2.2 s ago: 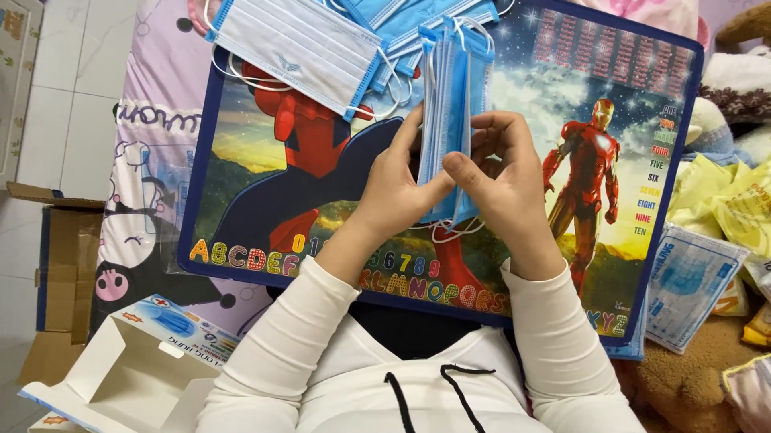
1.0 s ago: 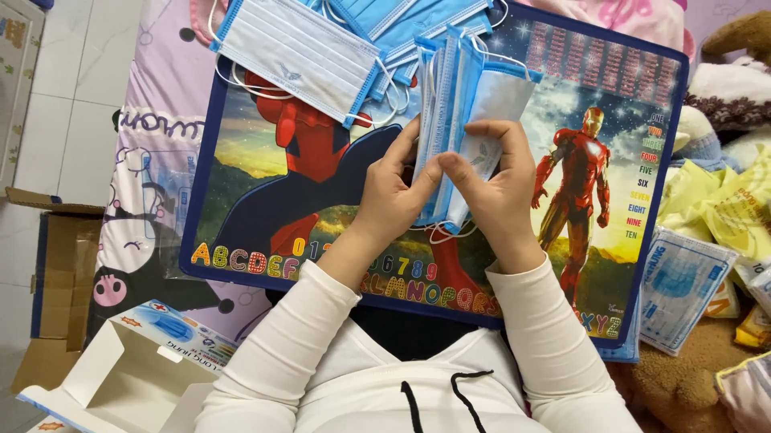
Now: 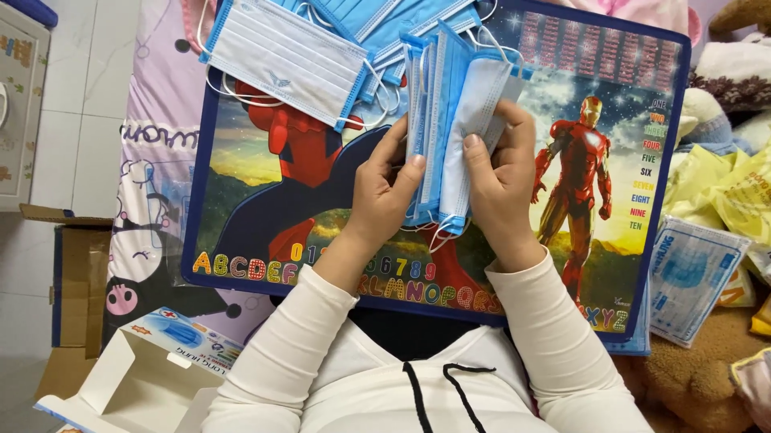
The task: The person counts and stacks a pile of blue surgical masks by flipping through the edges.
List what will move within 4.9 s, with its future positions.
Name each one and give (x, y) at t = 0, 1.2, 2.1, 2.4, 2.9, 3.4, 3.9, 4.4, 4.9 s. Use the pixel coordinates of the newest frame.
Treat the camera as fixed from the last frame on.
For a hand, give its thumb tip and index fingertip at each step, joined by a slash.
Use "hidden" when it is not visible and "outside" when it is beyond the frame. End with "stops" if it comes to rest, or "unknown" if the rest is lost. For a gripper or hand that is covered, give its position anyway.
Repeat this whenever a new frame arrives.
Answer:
left hand: (422, 158)/(414, 111) (449, 177)/(421, 111) (453, 182)/(422, 112) (412, 151)/(420, 112) (425, 165)/(411, 101) (429, 164)/(418, 106) (426, 156)/(423, 107) (452, 178)/(427, 109) (416, 157)/(435, 135)
right hand: (469, 139)/(486, 108) (447, 148)/(465, 121) (461, 140)/(462, 128) (456, 143)/(466, 144) (461, 140)/(475, 105) (449, 151)/(467, 147) (455, 153)/(472, 147) (463, 147)/(457, 149) (457, 153)/(465, 138)

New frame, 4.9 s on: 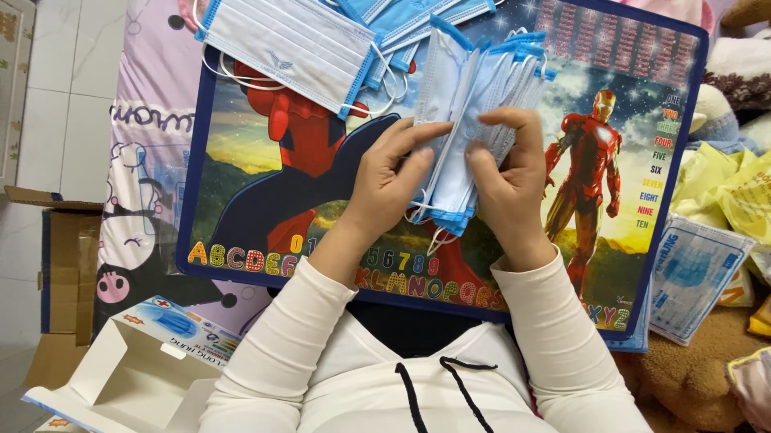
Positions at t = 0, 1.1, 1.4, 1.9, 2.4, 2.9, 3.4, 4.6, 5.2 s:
stack of blue surgical masks: (472, 125) (597, 112) (588, 117) (507, 116) (504, 120) (500, 122) (488, 120) (460, 125) (464, 120)
left hand: (428, 149)/(449, 126) (421, 167)/(427, 97) (437, 175)/(435, 100) (467, 195)/(473, 155) (447, 184)/(461, 144) (448, 177)/(454, 119) (464, 183)/(439, 101) (431, 155)/(417, 91) (466, 181)/(445, 101)
right hand: (470, 147)/(480, 131) (586, 141)/(613, 123) (575, 155)/(614, 107) (452, 148)/(477, 138) (473, 140)/(483, 146) (475, 147)/(480, 148) (467, 156)/(474, 132) (482, 141)/(487, 115) (465, 145)/(470, 136)

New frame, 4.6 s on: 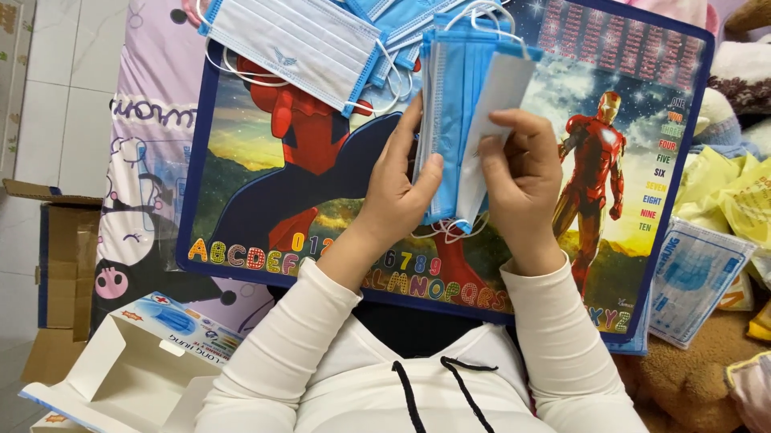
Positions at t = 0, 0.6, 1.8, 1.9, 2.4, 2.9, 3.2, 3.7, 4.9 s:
left hand: (436, 154)/(423, 89) (471, 181)/(452, 100) (453, 161)/(458, 119) (442, 156)/(454, 117) (462, 175)/(455, 119) (453, 168)/(471, 136) (446, 166)/(470, 137) (444, 161)/(447, 104) (457, 167)/(454, 108)
right hand: (488, 141)/(493, 115) (470, 144)/(476, 135) (486, 139)/(501, 130) (487, 137)/(511, 119) (463, 146)/(485, 136) (485, 143)/(491, 139) (471, 145)/(488, 145) (489, 140)/(502, 135) (470, 150)/(487, 146)

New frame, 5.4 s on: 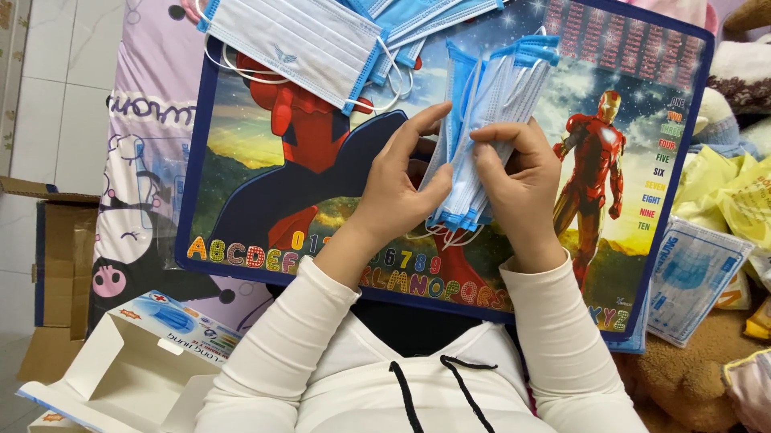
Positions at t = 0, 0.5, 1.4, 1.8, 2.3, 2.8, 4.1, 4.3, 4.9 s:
stack of blue surgical masks: (483, 127) (487, 125) (491, 129) (458, 141) (450, 119) (441, 106) (456, 99) stops
left hand: (446, 168)/(449, 100) (442, 162)/(472, 137) (451, 167)/(458, 126) (427, 136)/(434, 125) (419, 125)/(410, 81) (427, 154)/(350, 49) (412, 134)/(390, 100) (410, 126)/(392, 107) (408, 127)/(391, 107)
right hand: (476, 147)/(473, 140) (473, 145)/(493, 143) (488, 147)/(503, 139) (439, 173)/(508, 85) (470, 183)/(494, 114) (487, 164)/(488, 119) (576, 125)/(621, 84) (536, 121)/(550, 100) (458, 203)/(455, 187)

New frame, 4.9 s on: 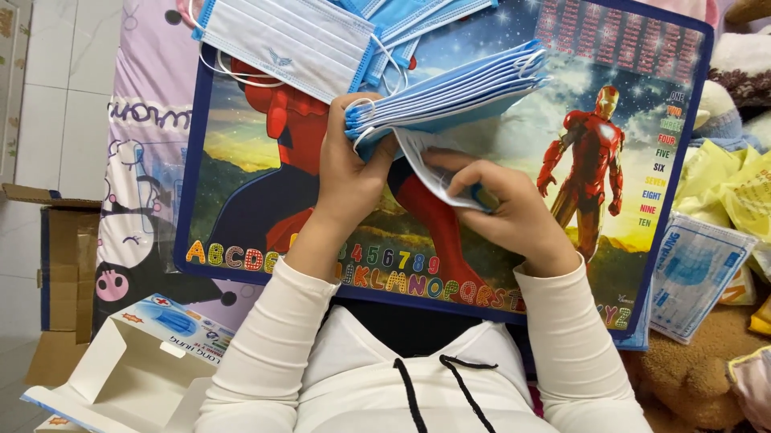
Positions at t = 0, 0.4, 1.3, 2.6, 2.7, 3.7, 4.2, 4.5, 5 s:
right hand: (453, 204)/(449, 187) (496, 133)/(518, 128) (460, 179)/(482, 121) (480, 145)/(521, 126) (480, 145)/(515, 141) (484, 151)/(493, 139) (478, 155)/(535, 125) (474, 152)/(523, 114) (476, 148)/(511, 118)

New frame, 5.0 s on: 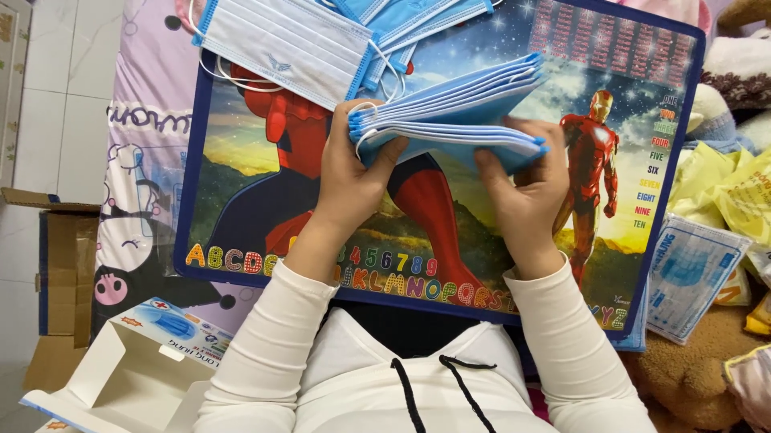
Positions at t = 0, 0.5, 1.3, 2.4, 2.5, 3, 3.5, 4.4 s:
right hand: (473, 149)/(508, 119) (473, 153)/(520, 105) (485, 135)/(503, 128) (476, 145)/(504, 140) (475, 145)/(506, 139) (467, 163)/(497, 129) (482, 155)/(557, 123) (467, 168)/(510, 122)

